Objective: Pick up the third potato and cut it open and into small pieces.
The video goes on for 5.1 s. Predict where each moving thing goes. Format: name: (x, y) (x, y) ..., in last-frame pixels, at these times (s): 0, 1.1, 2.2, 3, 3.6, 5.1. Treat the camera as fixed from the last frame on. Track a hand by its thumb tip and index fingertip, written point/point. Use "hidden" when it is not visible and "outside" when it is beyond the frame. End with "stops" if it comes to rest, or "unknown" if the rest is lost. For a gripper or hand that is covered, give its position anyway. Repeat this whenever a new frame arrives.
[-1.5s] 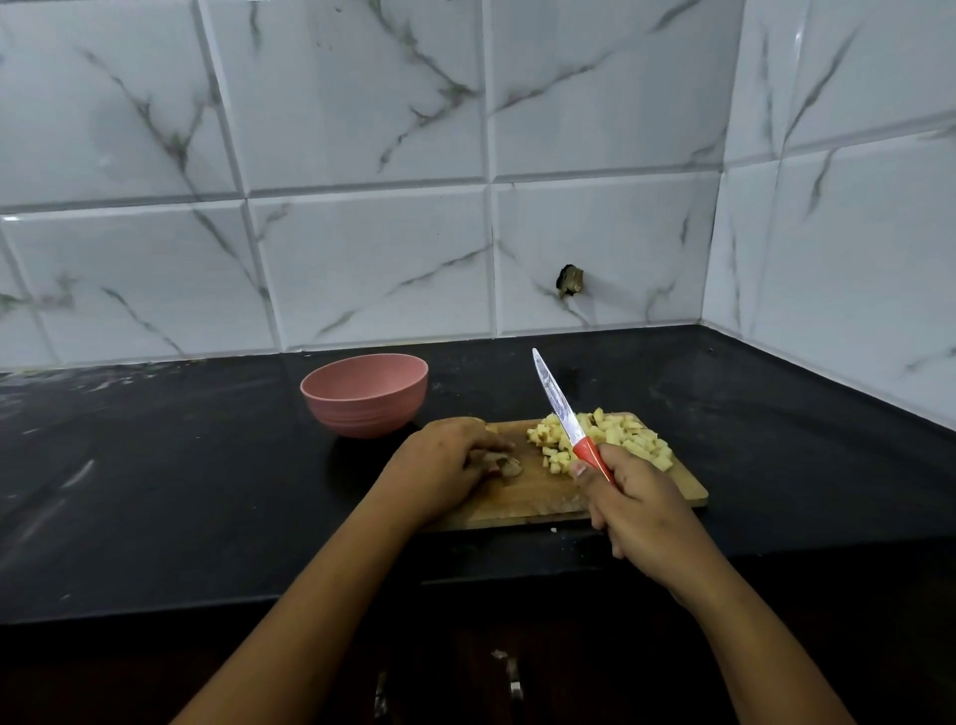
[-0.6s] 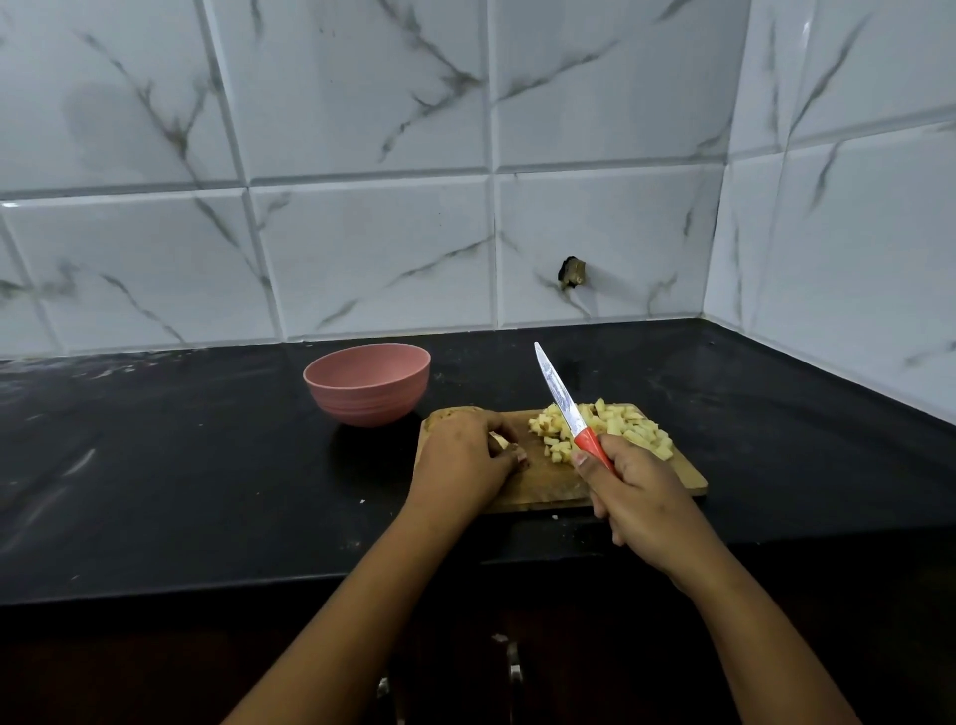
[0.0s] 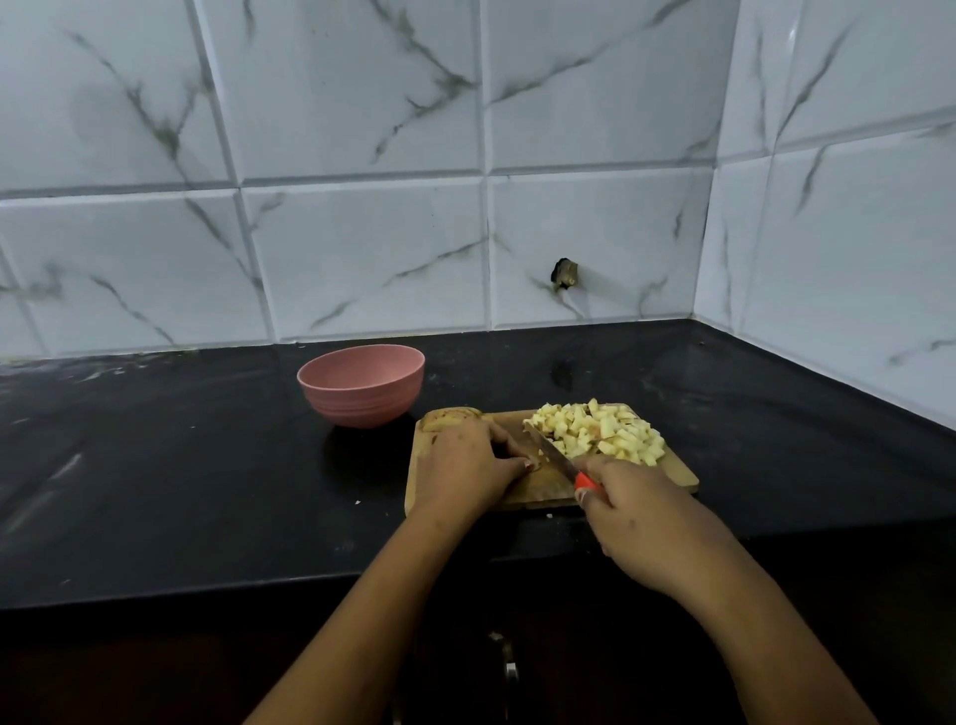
red-handled knife: (571, 472) (578, 464) (516, 468) (592, 467) (564, 490) (515, 465)
potato slice: (518, 456) (505, 454) (505, 450) (532, 466) (490, 443) (508, 467)
left hand: (530, 456)/(524, 457) (508, 448)/(519, 441) (500, 439)/(492, 413) (539, 471)/(547, 468) (479, 432)/(476, 420) (509, 462)/(503, 450)
right hand: (573, 476)/(556, 449) (581, 465)/(558, 435) (536, 519)/(525, 495) (595, 468)/(579, 430) (572, 487)/(554, 451) (535, 497)/(513, 461)

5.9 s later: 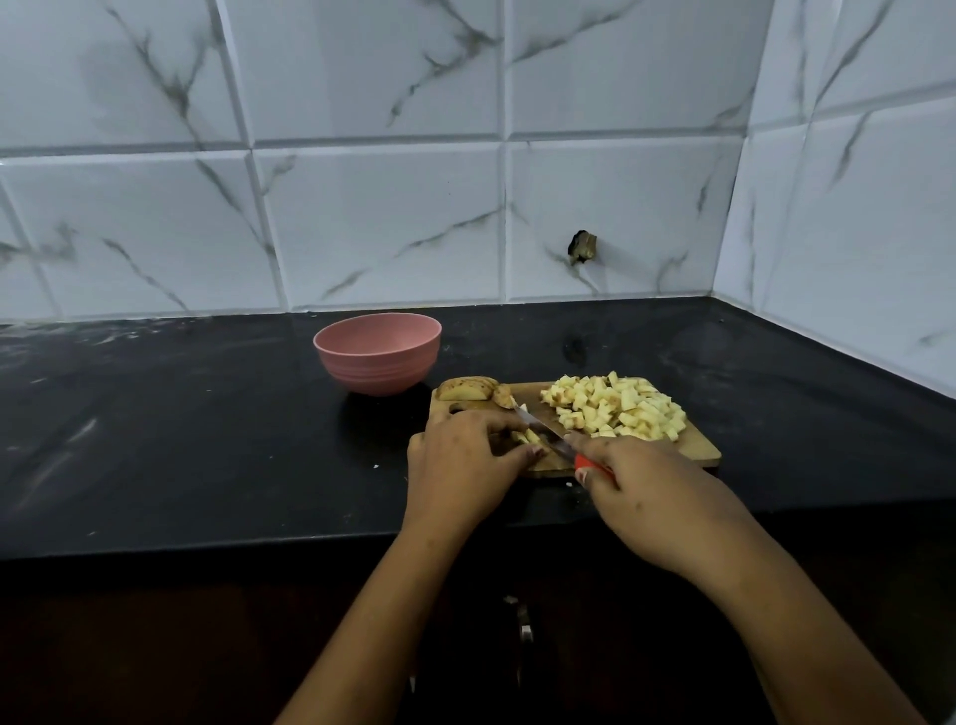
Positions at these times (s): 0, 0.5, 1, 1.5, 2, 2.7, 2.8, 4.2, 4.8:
red-handled knife: (568, 451) (545, 446) (592, 465) (612, 448) (588, 459) (565, 455) (559, 452) (586, 438) (560, 437)
potato slice: (527, 438) (532, 438) (507, 417) (549, 441) (534, 435) (513, 425) (516, 425) (511, 416) (524, 431)
left hand: (538, 435)/(528, 411) (540, 431)/(527, 419) (509, 418)/(510, 393) (544, 437)/(567, 428) (543, 416)/(544, 412) (515, 421)/(512, 401) (515, 421)/(511, 402) (510, 410)/(503, 407) (516, 420)/(508, 424)
right hand: (575, 452)/(549, 416) (568, 463)/(546, 432) (598, 463)/(570, 441) (627, 452)/(601, 431) (604, 452)/(577, 397) (592, 468)/(561, 407) (589, 476)/(559, 418) (591, 436)/(565, 398) (587, 453)/(557, 397)

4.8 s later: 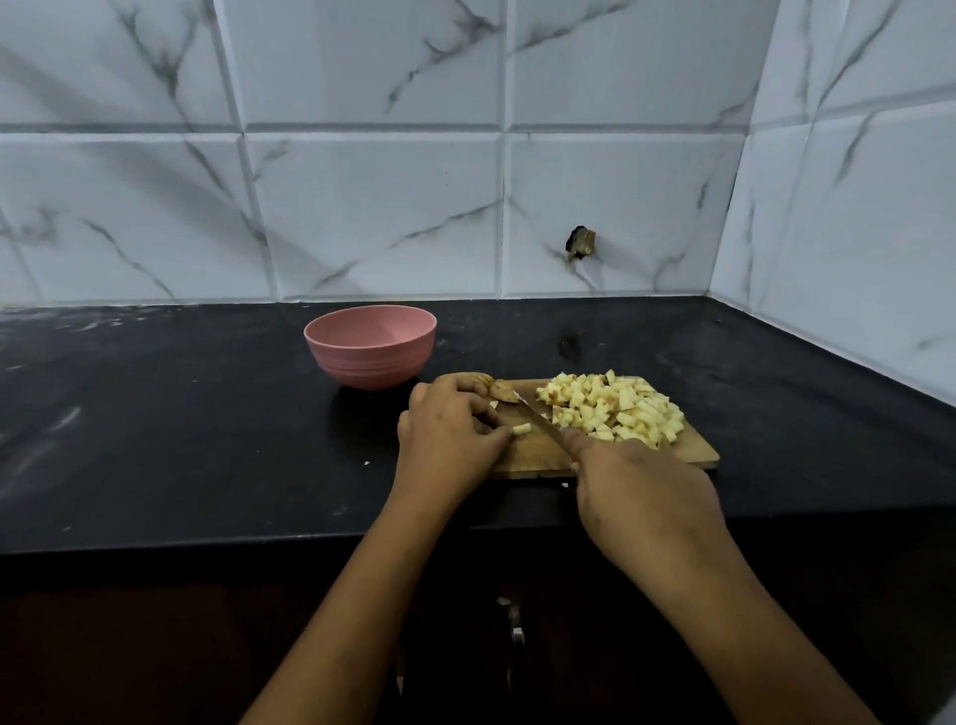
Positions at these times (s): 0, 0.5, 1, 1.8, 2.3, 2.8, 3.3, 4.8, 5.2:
red-handled knife: (557, 437) (552, 443) (565, 445) (540, 436) (528, 440) (519, 426) (563, 391) (574, 385) (576, 386)
potato slice: (520, 429) (513, 429) (491, 410) (513, 425) (507, 427) (502, 428) (530, 420) hidden hidden
left hand: (512, 418)/(503, 421) (513, 417)/(500, 417) (485, 401)/(480, 392) (501, 414)/(486, 387) (489, 419)/(480, 393) (484, 415)/(469, 392) (514, 416)/(506, 394) (522, 398)/(512, 392) (495, 394)/(502, 376)
right hand: (584, 453)/(554, 395) (579, 459)/(549, 397) (579, 442)/(556, 401) (558, 438)/(535, 395) (541, 442)/(522, 393) (553, 462)/(527, 400) (561, 426)/(566, 366) (584, 394)/(572, 370) (589, 393)/(578, 368)

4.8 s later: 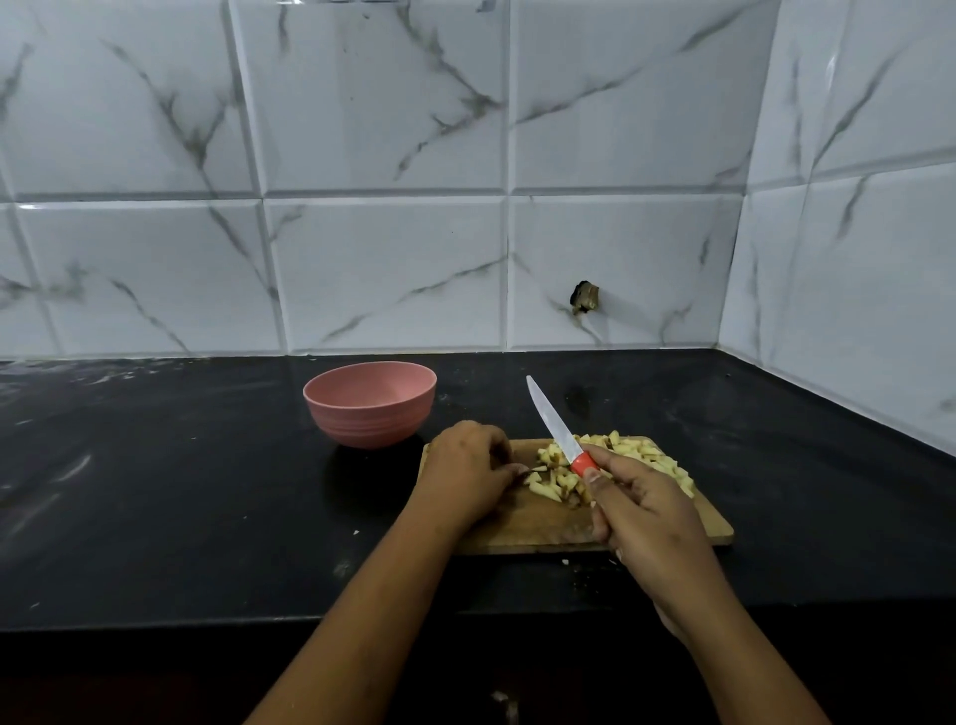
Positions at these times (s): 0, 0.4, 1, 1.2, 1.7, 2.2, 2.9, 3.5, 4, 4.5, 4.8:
red-handled knife: (574, 450) (576, 451) (574, 453) (575, 454) (575, 457) (569, 514) (577, 497) (559, 523) (548, 532) (546, 521) (575, 524)
small potato wedge: hidden (510, 457) (515, 452) (509, 456) (507, 461) (503, 484) (507, 482) (511, 493) (504, 498) (499, 499) hidden
left hand: (522, 461)/(512, 453) (494, 456)/(502, 437) (504, 444)/(507, 435) (494, 438)/(498, 428) (495, 437)/(498, 440) (504, 483)/(507, 472) (506, 477)/(505, 470) (500, 484)/(515, 477) (501, 492)/(482, 459) (496, 491)/(476, 458) (505, 493)/(503, 454)
right hand: (585, 460)/(572, 433) (589, 460)/(578, 432) (589, 465)/(578, 435) (588, 465)/(576, 435) (588, 467)/(574, 440) (589, 514)/(562, 477) (588, 496)/(561, 458) (574, 517)/(548, 462) (578, 526)/(554, 467) (587, 580)/(555, 474) (610, 541)/(583, 456)

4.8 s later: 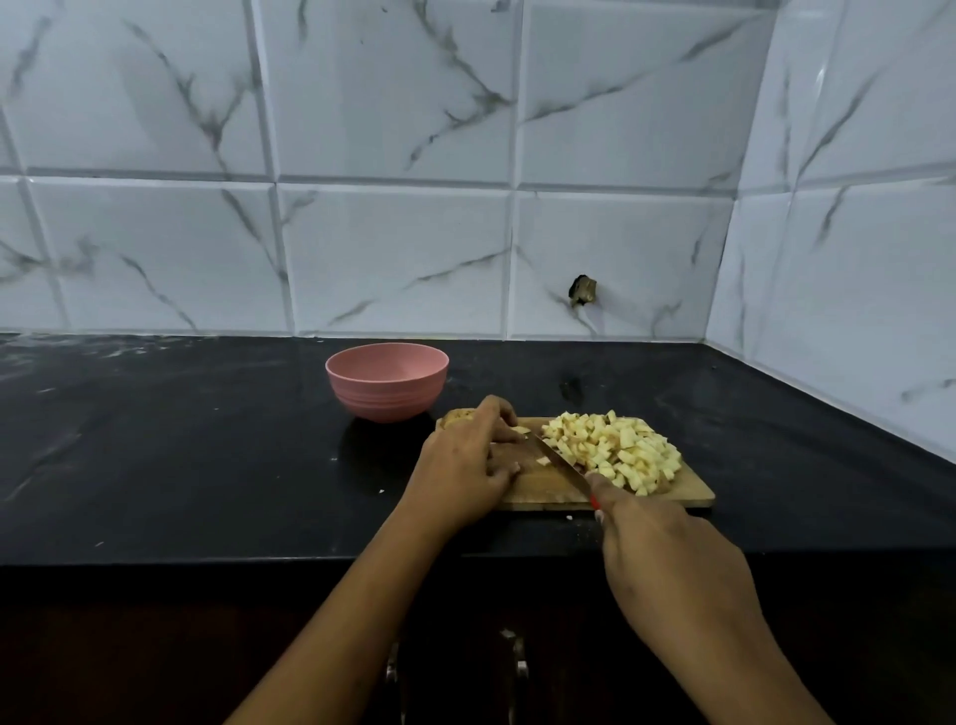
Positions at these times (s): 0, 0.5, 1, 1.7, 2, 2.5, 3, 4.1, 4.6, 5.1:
red-handled knife: (580, 483) (578, 473) (550, 468) (523, 471) (513, 461) (524, 475) (520, 468) (588, 461) (568, 472) (582, 458)
left hand: (514, 460)/(515, 425) (504, 430)/(511, 423) (492, 454)/(496, 439) (491, 458)/(486, 449) (481, 461)/(476, 447) (486, 460)/(475, 439) (485, 457)/(468, 430) (493, 444)/(486, 415) (485, 428)/(511, 406) (509, 433)/(515, 427)
right hand: (610, 497)/(588, 425) (599, 462)/(577, 421) (572, 459)/(551, 419) (559, 482)/(530, 425) (543, 487)/(521, 434) (553, 468)/(518, 420) (561, 477)/(525, 430) (602, 463)/(577, 441) (580, 464)/(558, 438) (592, 453)/(575, 425)

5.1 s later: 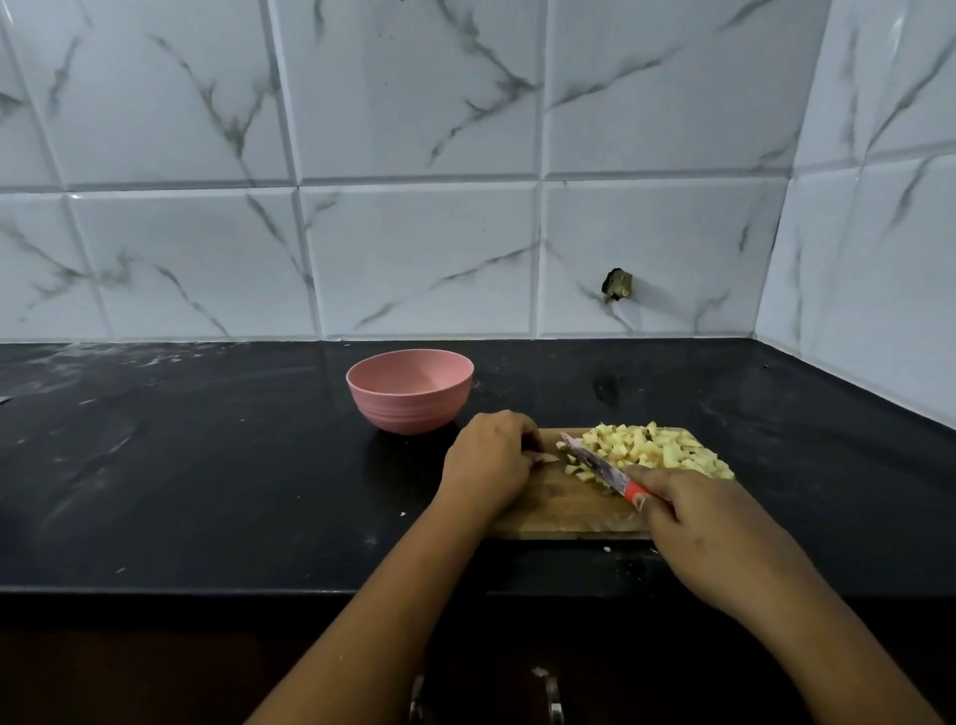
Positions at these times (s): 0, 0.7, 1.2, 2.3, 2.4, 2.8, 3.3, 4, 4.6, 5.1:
red-handled knife: (620, 481) (557, 478) (547, 487) (554, 480) (568, 483) (550, 497) (566, 494) (592, 488) (575, 485) (574, 490)
thin potato strip: (544, 457) (533, 479) (526, 480) (521, 483) (522, 484) hidden hidden hidden hidden hidden
left hand: (539, 448)/(545, 441) (525, 469)/(537, 458) (511, 475)/(505, 454) (510, 473)/(491, 445) (511, 477)/(498, 443) (510, 470)/(499, 438) (513, 476)/(504, 443) (485, 427)/(501, 415) (491, 435)/(494, 426) (494, 422)/(500, 416)
right hand: (632, 477)/(611, 443) (594, 504)/(563, 436) (583, 522)/(551, 441) (590, 497)/(558, 425) (600, 493)/(570, 422) (578, 518)/(550, 439) (591, 496)/(559, 442) (613, 479)/(589, 447) (589, 478)/(570, 438) (590, 488)/(567, 448)

